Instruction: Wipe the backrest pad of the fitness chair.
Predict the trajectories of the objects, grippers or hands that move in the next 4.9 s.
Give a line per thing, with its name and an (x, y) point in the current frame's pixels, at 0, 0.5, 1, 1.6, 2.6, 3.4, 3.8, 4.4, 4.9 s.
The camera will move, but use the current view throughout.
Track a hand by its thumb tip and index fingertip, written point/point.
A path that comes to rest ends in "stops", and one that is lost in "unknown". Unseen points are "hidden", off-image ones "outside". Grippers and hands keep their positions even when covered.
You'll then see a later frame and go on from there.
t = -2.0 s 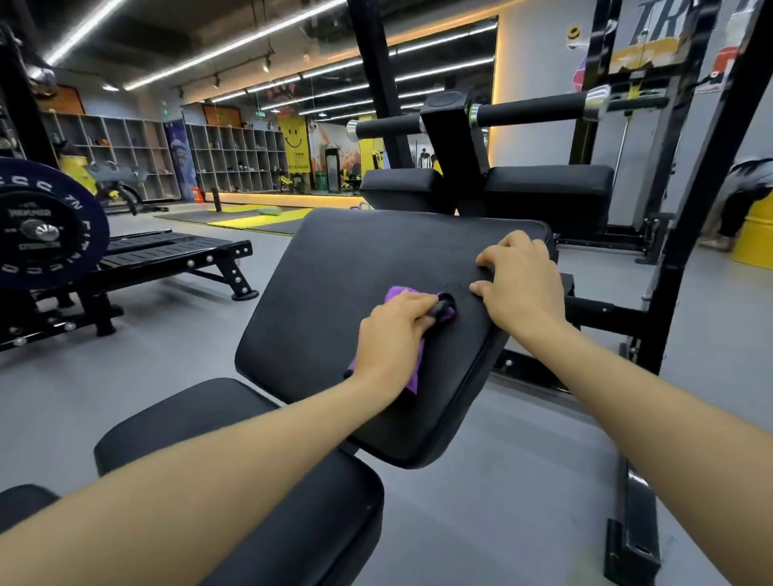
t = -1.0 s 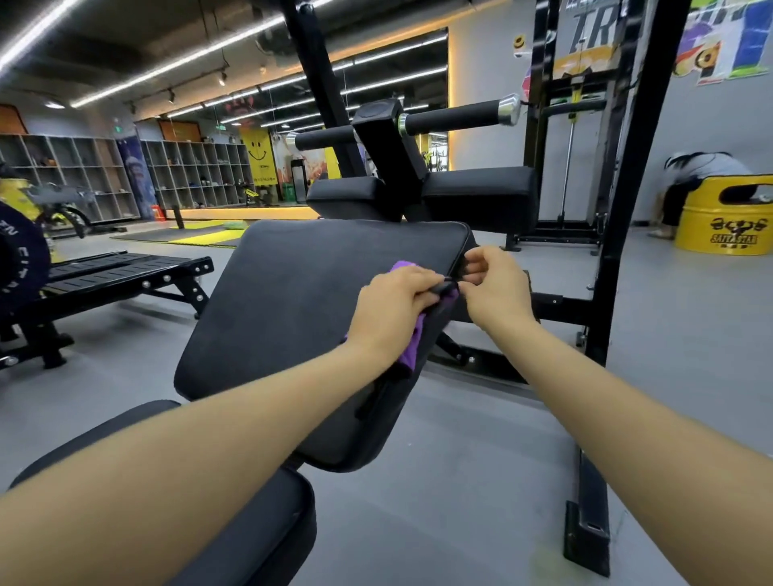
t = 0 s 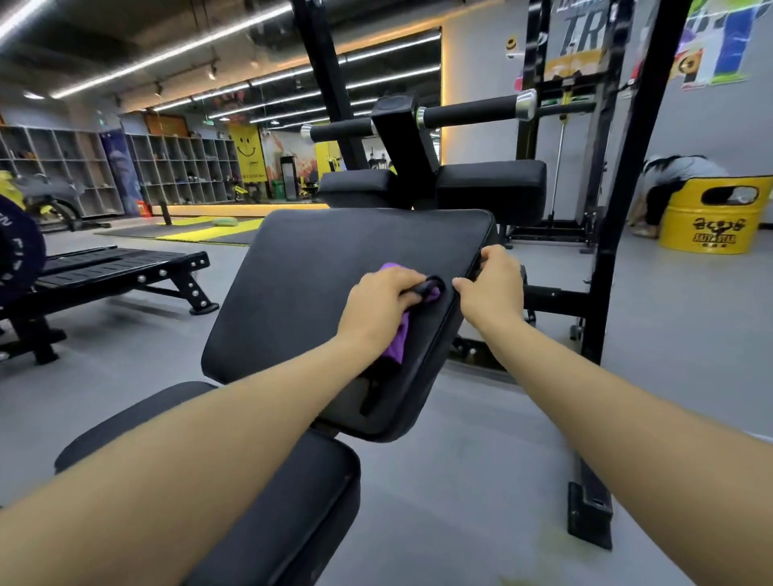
purple cloth with black trim: (397, 317) (366, 329) (331, 312) (299, 337) (278, 350) (235, 345) (224, 365) (242, 378) (287, 348)
left hand: (422, 291)/(434, 282) (381, 306)/(393, 302) (340, 292)/(345, 297) (304, 321)/(319, 309) (219, 349)/(236, 330) (202, 366)/(222, 343) (208, 367)/(228, 348) (203, 375)/(224, 346) (243, 377)/(259, 344)
right hand: (460, 274)/(478, 251) (429, 291)/(444, 275) (398, 312)/(400, 293) (339, 325)/(345, 307) (276, 378)/(272, 351) (241, 345)/(230, 339) (221, 362)/(216, 357) (251, 378)/(239, 377) (295, 351)/(280, 343)

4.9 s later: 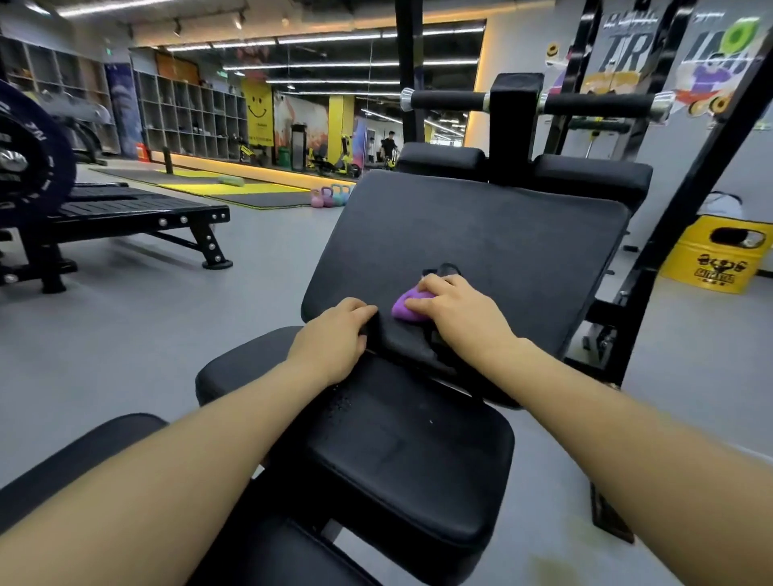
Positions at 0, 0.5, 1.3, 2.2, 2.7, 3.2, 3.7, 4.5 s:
purple cloth with black trim: (418, 308) (458, 314) (528, 281) (563, 285) (631, 351) (594, 265) (609, 253) (614, 255)
left hand: (364, 330)/(375, 300) (371, 326)/(380, 307) (439, 343)/(447, 311) (459, 351)/(469, 324) (555, 300)/(559, 275) (571, 277)/(587, 259) (575, 279)/(580, 249) (573, 280)/(580, 254)
right hand: (430, 311)/(407, 301) (470, 318)/(453, 304) (537, 287)/(524, 267) (576, 295)/(561, 270) (654, 335)/(640, 303) (627, 239)/(633, 218) (625, 242)/(623, 233) (621, 241)/(628, 231)

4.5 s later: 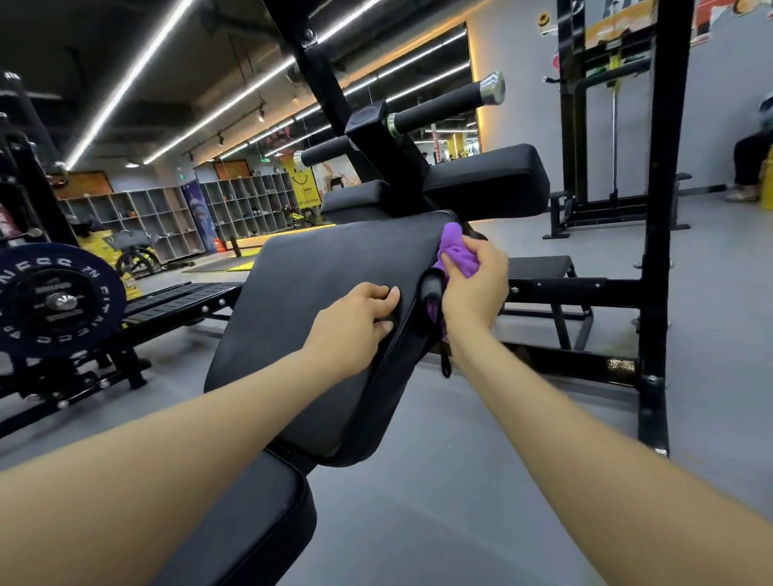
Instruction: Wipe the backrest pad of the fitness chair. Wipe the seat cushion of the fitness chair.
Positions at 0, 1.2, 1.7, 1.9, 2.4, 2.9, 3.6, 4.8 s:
purple cloth with black trim: (448, 268) (428, 336) (412, 363) (385, 401) (366, 448) (381, 306) (370, 523) (290, 505)
left hand: (388, 312)/(401, 280) (388, 316)/(398, 281) (342, 409)/(355, 364) (321, 441)/(338, 387) (309, 466)/(322, 416) (307, 448)/(320, 411) (282, 480)/(292, 455) (254, 481)/(261, 459)
right hand: (447, 253)/(458, 238) (424, 315)/(425, 300) (405, 347)/(410, 330) (378, 396)/(383, 376) (364, 441)/(367, 422) (386, 314)/(377, 297) (363, 485)/(336, 478) (279, 457)/(272, 432)

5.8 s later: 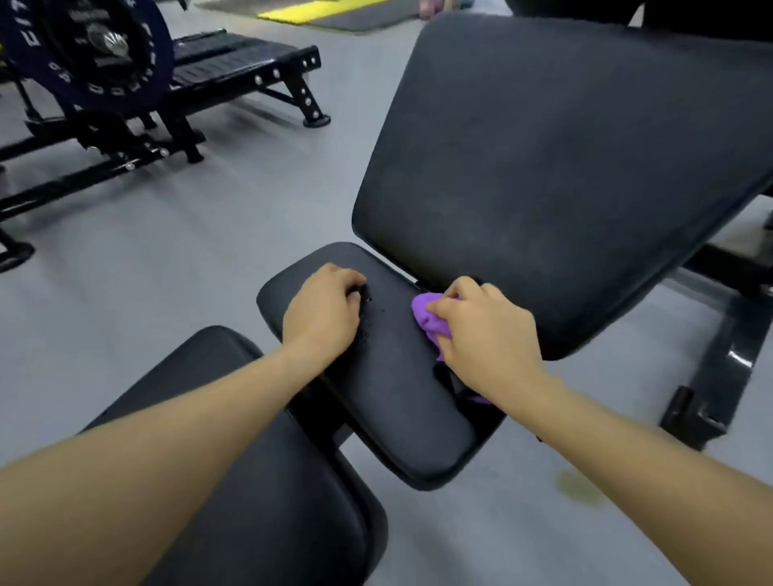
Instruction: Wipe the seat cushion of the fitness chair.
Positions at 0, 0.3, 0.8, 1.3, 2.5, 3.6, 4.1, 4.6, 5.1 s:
purple cloth with black trim: (435, 326) (414, 311) (429, 320) (425, 321) (331, 264) (357, 278) (355, 276) (266, 283) (258, 312)
left hand: (351, 284)/(364, 274) (328, 281)/(346, 269) (303, 293)/(314, 271) (305, 295)/(315, 275) (306, 291)/(316, 268) (290, 318)/(290, 286) (289, 316)/(288, 282) (284, 319)/(288, 305) (240, 358)/(222, 326)
right hand: (431, 330)/(429, 306) (432, 308)/(420, 301) (439, 322)/(435, 301) (439, 343)/(430, 305) (343, 249)/(334, 247) (369, 280)/(341, 260) (367, 277)/(340, 257) (275, 283)/(260, 282) (277, 313)/(247, 311)

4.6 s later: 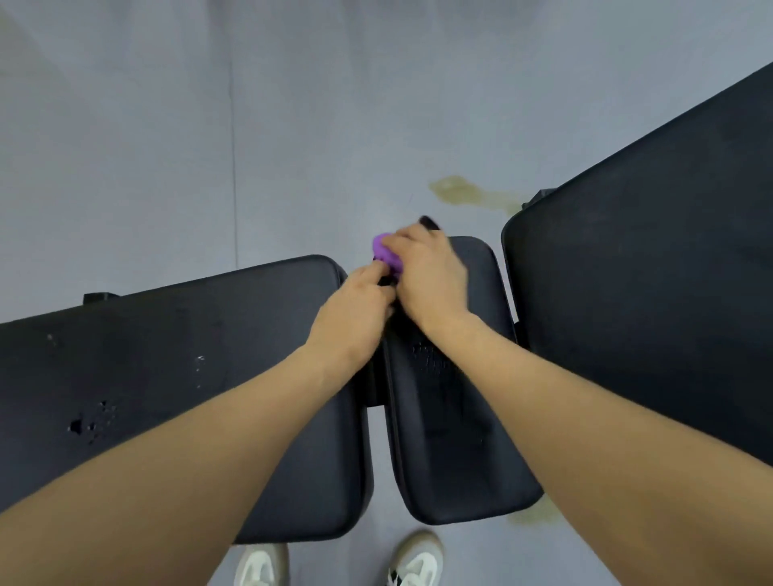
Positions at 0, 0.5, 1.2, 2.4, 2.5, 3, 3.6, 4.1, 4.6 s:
purple cloth with black trim: (393, 251) (371, 276) (453, 250) (481, 324) (476, 297) (490, 362) (493, 359) (502, 412) (508, 459)
left hand: (389, 300)/(399, 280) (336, 309)/(336, 266) (336, 307)/(336, 266) (340, 309)/(335, 267) (340, 310)/(335, 267) (407, 391)/(397, 325) (409, 408)/(404, 335) stops
right hand: (400, 258)/(388, 243) (386, 290)/(363, 268) (454, 250)/(454, 217) (502, 335)/(492, 288) (493, 303)/(482, 263) (502, 375)/(498, 328) (497, 385)/(510, 359) (515, 433)/(530, 408) (525, 487)/(542, 457)

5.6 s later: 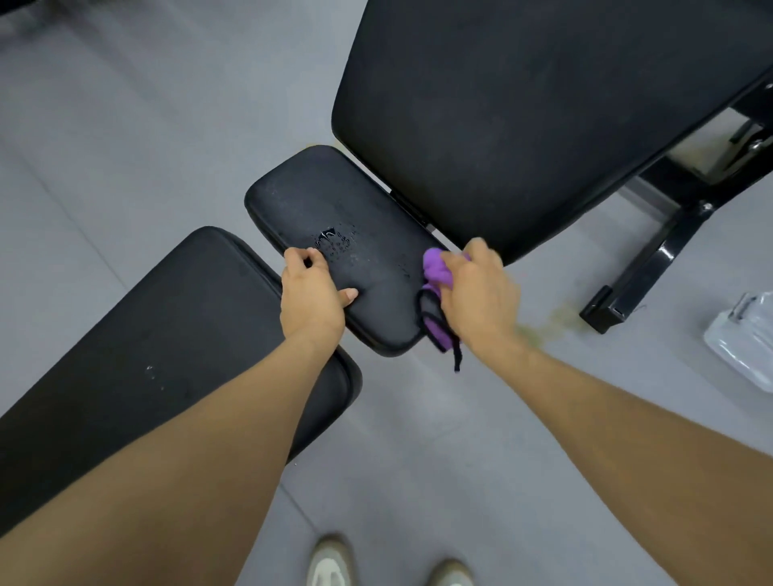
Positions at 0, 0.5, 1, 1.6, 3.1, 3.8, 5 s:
purple cloth with black trim: (437, 292) (395, 350) (364, 345) (418, 340) (476, 268) (433, 304) (392, 280)
left hand: (345, 284)/(312, 248) (341, 291)/(318, 255) (361, 321)/(376, 307) (348, 327)/(350, 340) (358, 305)/(361, 266) (357, 309)/(361, 271) (355, 308)/(364, 261)
right hand: (443, 274)/(448, 267) (393, 325)/(399, 313) (361, 366)/(414, 317) (410, 356)/(435, 337) (480, 276)/(488, 271) (446, 311)/(445, 308) (411, 294)/(400, 264)

